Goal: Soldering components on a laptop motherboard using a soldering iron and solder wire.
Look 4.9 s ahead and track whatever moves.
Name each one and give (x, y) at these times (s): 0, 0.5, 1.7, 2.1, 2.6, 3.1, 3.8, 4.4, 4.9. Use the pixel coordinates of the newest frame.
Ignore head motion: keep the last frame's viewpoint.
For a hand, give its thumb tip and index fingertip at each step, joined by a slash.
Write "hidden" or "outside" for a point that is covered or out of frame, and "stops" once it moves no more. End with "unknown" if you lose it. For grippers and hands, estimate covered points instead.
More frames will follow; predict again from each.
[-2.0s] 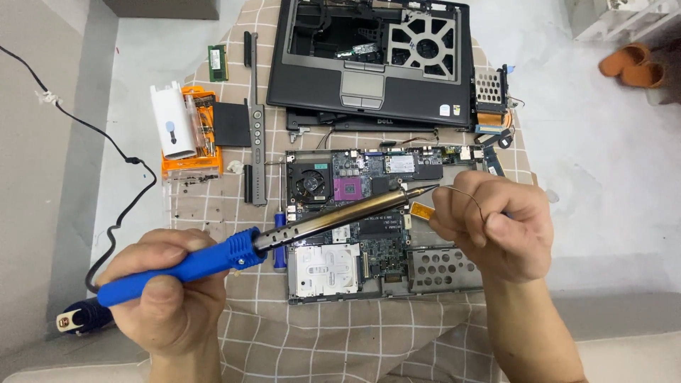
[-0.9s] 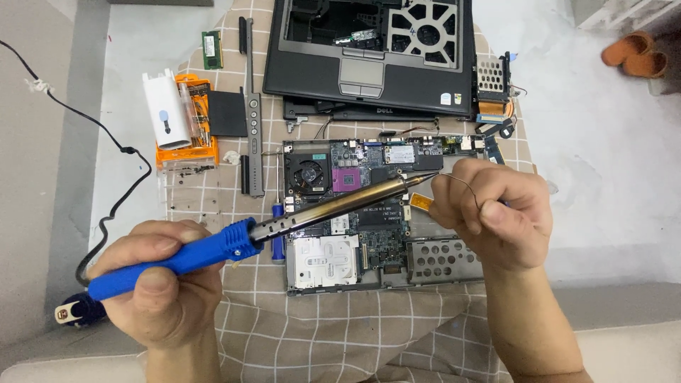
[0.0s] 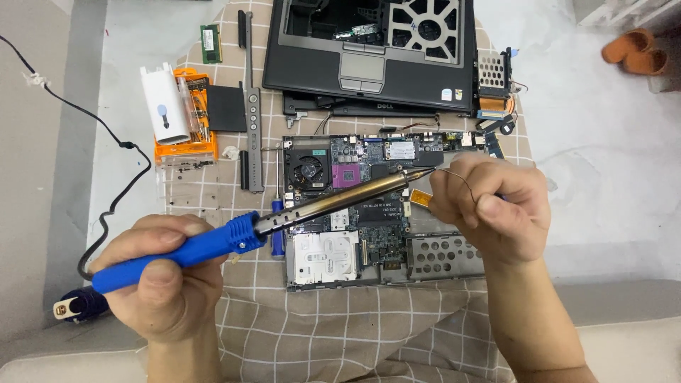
blue-handled soldering iron: (259, 226) (246, 214) (255, 199) (273, 206) stops
small spool of solder wire: (479, 200) (466, 181) (472, 175) (476, 178) (475, 174) (477, 171) stops
left hand: (166, 266)/(171, 237) (157, 257)/(163, 228) (178, 240)/(176, 218) (205, 243)/(200, 222) (202, 246)/(196, 227) (206, 251)/(197, 227) (203, 249)/(198, 226) (207, 246)/(201, 223) (203, 245)/(200, 220)
right hand: (484, 202)/(477, 223) (455, 188)/(446, 197) (441, 171)/(438, 167) (442, 169)/(441, 169) (453, 171)/(447, 166) (458, 165)/(450, 164) stops

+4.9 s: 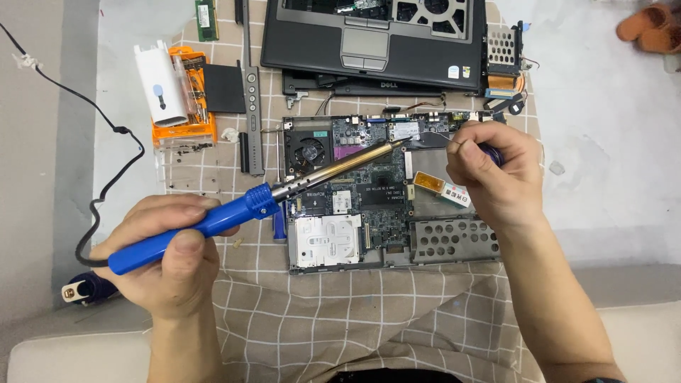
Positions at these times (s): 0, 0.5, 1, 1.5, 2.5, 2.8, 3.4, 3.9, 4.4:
blue-handled soldering iron: (272, 194) (274, 194) (293, 187) (322, 190) (337, 189) (343, 187) stops
small spool of solder wire: (490, 154) (490, 155) (481, 169) (446, 195) (436, 192) stops
left hand: (194, 236)/(191, 209) (197, 232)/(192, 208) (244, 216)/(231, 197) (289, 202)/(286, 198) (315, 202)/(313, 199) (324, 199)/(322, 196) stops
right hand: (465, 149)/(457, 148) (468, 152)/(461, 147) (448, 160)/(447, 159) (422, 176)/(419, 176) (418, 179)/(417, 178) (418, 182)/(419, 180) stops

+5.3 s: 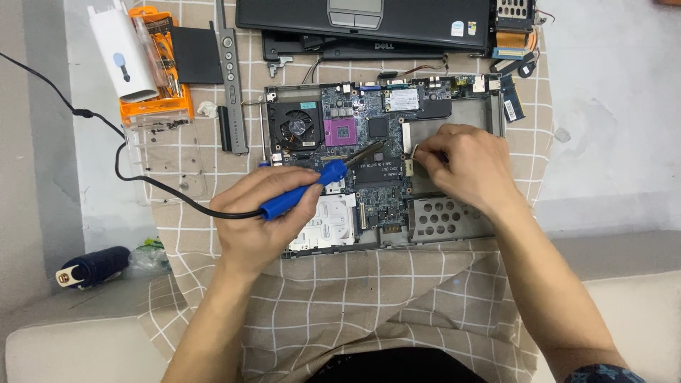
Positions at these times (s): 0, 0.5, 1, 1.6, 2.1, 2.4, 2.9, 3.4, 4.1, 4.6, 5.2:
blue-handled soldering iron: (336, 169) (336, 168) (334, 168) (340, 168) (349, 177) (352, 181) (358, 185) (358, 184) (360, 184) stops
small spool of solder wire: (439, 157) (440, 157) (452, 155) (469, 164) (457, 172) stops
left hand: (315, 184)/(315, 181) (315, 183)/(315, 183) (313, 185)/(311, 182) (316, 181)/(315, 181) (325, 193)/(325, 191) (331, 198)/(329, 195) (340, 202)/(341, 200) (340, 200)/(340, 198) (343, 202)/(345, 198) stops
right hand: (426, 158)/(424, 157) (428, 157)/(426, 156) (436, 153)/(431, 152) (450, 163)/(446, 162) (445, 169)/(441, 166) stops

